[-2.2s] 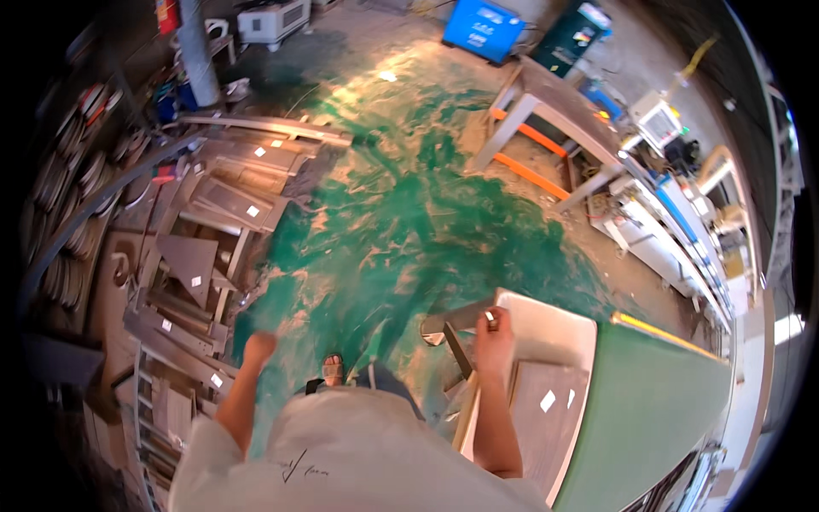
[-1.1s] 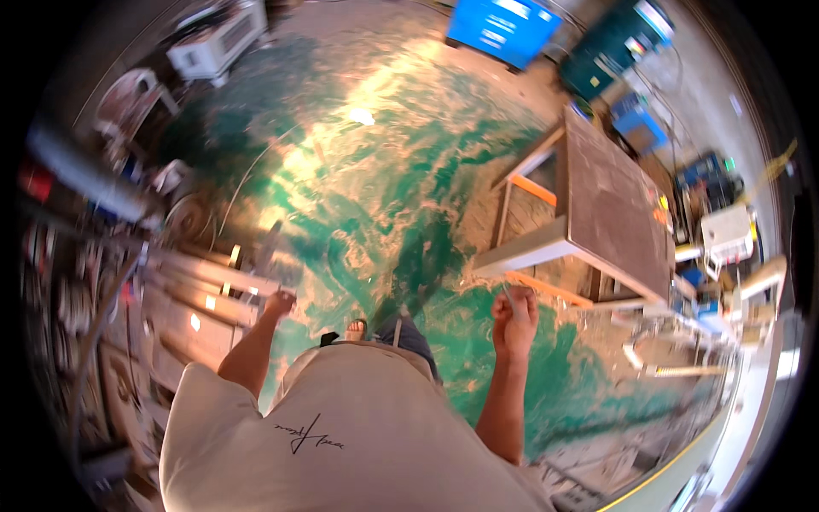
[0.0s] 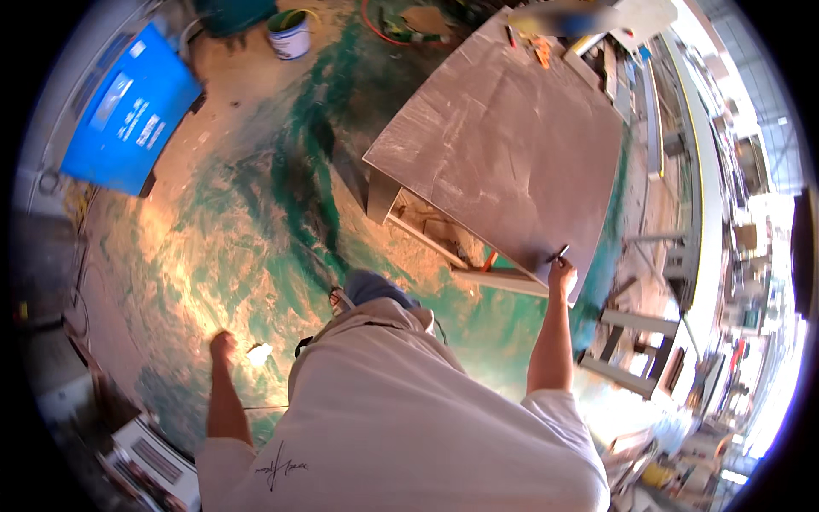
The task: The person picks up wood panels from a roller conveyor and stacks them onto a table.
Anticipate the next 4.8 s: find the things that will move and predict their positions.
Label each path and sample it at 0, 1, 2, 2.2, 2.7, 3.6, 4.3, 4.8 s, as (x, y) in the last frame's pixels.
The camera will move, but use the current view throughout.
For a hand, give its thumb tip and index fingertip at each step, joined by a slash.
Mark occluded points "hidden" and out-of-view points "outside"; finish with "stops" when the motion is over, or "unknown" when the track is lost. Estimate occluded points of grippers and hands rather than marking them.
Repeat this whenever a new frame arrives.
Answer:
thin metal screwdriver shaft: (559, 253) (512, 190) outside outside outside outside outside outside
left hand: (236, 333)/(237, 332) (214, 128)/(211, 133) outside outside outside outside outside outside
right hand: (556, 261)/(558, 257) (502, 196)/(507, 201) outside outside outside outside outside outside

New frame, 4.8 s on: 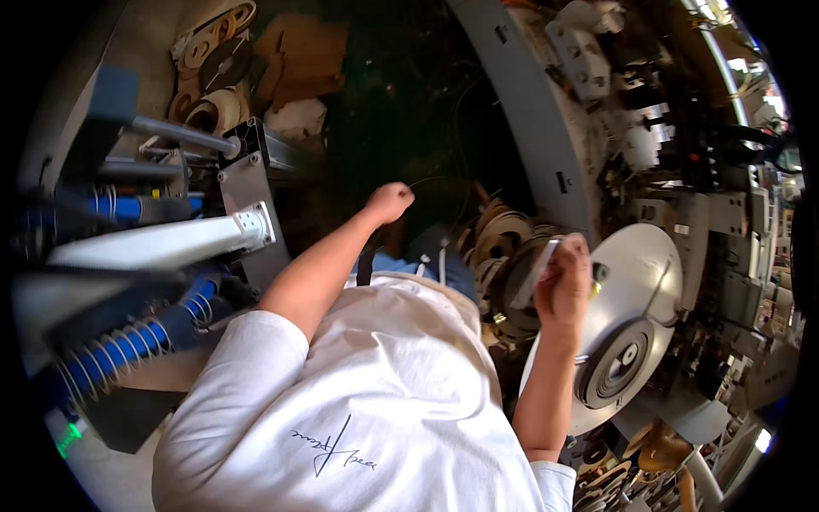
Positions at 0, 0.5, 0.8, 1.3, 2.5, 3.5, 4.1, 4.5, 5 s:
thin metal screwdriver shaft: (550, 252) outside outside outside outside hidden hidden hidden outside
left hand: (413, 201)/(409, 202) (334, 131)/(332, 138) (334, 106)/(333, 115) outside outside outside unknown
right hand: (566, 241)/(563, 247) (500, 11)/(501, 13) outside outside outside unknown

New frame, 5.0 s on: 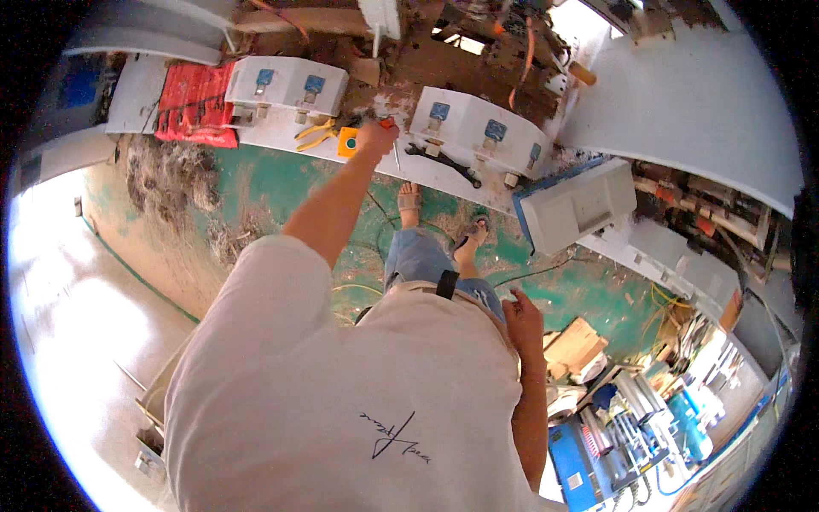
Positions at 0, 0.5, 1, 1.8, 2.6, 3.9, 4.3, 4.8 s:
left hand: (402, 137)/(388, 138) (399, 211)/(392, 205) (507, 289)/(506, 274) (654, 434)/(647, 434) (683, 342)/(683, 335) (681, 399)/(677, 399) (686, 408)/(685, 405) (686, 396)/(685, 394)
right hand: (508, 303)/(515, 291) (509, 373)/(506, 374) (538, 388)/(539, 385) (616, 403)/(612, 396) (661, 400)/(659, 399) (647, 427)/(648, 428) (655, 422)/(654, 420) (668, 429)/(667, 428)

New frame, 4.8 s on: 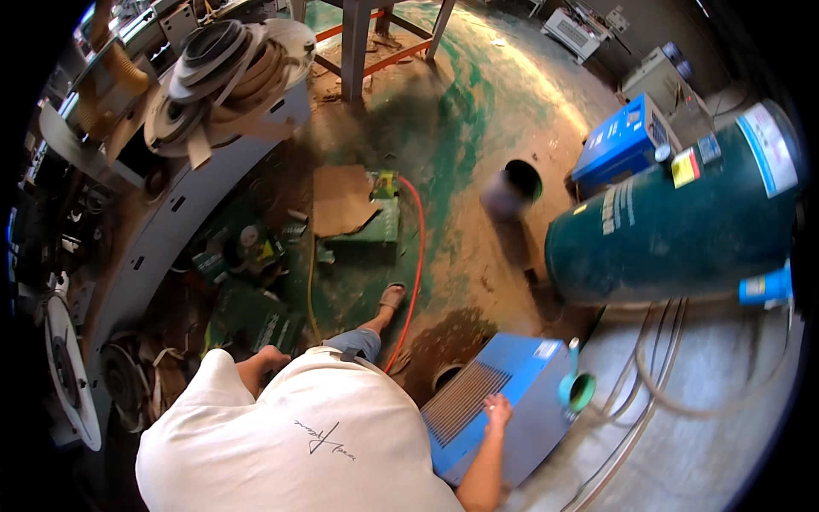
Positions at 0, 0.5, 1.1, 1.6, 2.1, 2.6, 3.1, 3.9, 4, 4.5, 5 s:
left hand: (285, 353)/(276, 355) (409, 140)/(403, 130) (407, 103)/(402, 108) (450, 9)/(445, 12) outside outside outside outside outside outside outside
right hand: (491, 387)/(488, 386) (477, 275)/(474, 277) (520, 83)/(519, 86) (510, 66)/(511, 68) (508, 7)/(507, 9) outside outside outside outside outside outside

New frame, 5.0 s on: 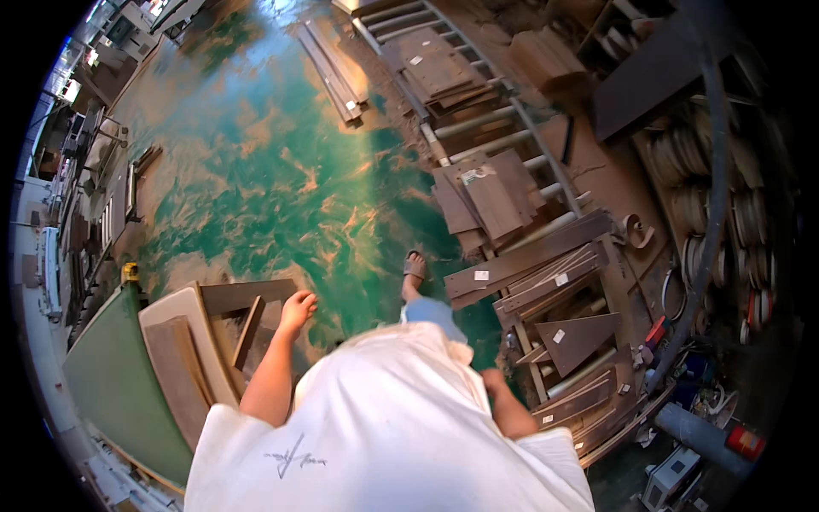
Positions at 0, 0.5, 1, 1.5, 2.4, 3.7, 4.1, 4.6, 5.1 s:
small brown drilled wood panel with label: (422, 55) (422, 55) (422, 55) (408, 52) (399, 69) (423, 82) (423, 88) (424, 90) (453, 164)
dusty small brown wood panel with label: (440, 74) (440, 74) (440, 74) (421, 78) (431, 86) hidden hidden hidden hidden
left hand: (306, 300)/(308, 298) (311, 187)/(308, 191) (377, 59)/(375, 60) (421, 61)/(429, 55) (397, 52)/(387, 46) (414, 57)/(413, 63) (413, 69)/(410, 69) (421, 71)/(421, 73) (461, 137)/(466, 133)
right hand: (468, 371)/(471, 372) (450, 151)/(447, 155) (412, 103)/(410, 109) (414, 95)/(404, 99) (432, 99)/(442, 111) (443, 93)/(439, 105) (438, 91)/(439, 104) (434, 96)/(444, 109) (446, 168)/(447, 184)

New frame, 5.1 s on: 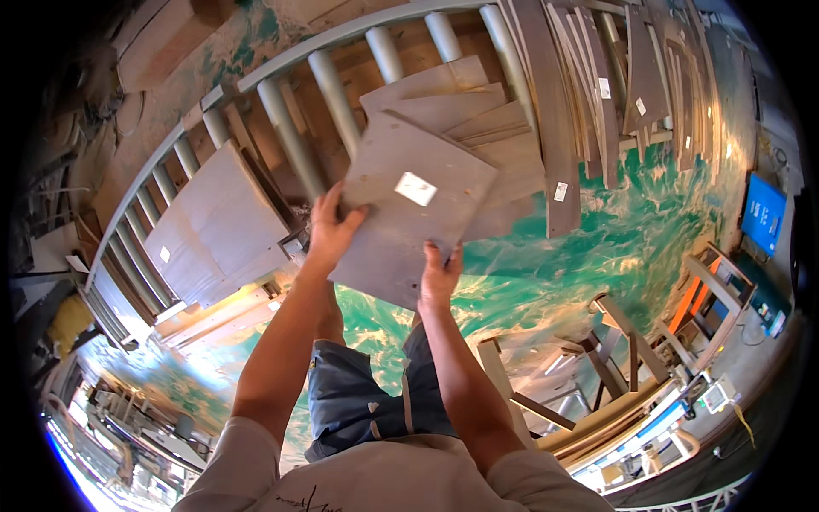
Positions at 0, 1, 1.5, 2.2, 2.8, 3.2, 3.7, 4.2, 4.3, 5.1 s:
small brown drilled wood panel with label: (407, 211) (487, 180) (479, 186) (488, 186) (417, 198) (346, 214) (351, 203) (354, 198) (347, 201) (304, 206)
large brown wood panel with label: (215, 228) (215, 228) (215, 228) (215, 228) (215, 228) (215, 228) (215, 228) (215, 228) (215, 228) (246, 223)
left hand: (363, 210)/(343, 184) (473, 119)/(446, 128) (460, 148)/(434, 146) (479, 149)/(446, 144) (376, 200)/(370, 194) (309, 227)/(322, 224) (322, 230)/(331, 224) (329, 228)/(336, 224) (316, 241)/(322, 237) (188, 289)/(190, 297)
right hand: (430, 244)/(450, 233) (514, 210)/(498, 198) (524, 198)/(506, 192) (532, 197)/(511, 190) (489, 183)/(476, 185) (402, 168)/(393, 177) (390, 152)/(387, 161) (387, 130)/(380, 141) (385, 125)/(384, 127) (244, 179)/(268, 155)

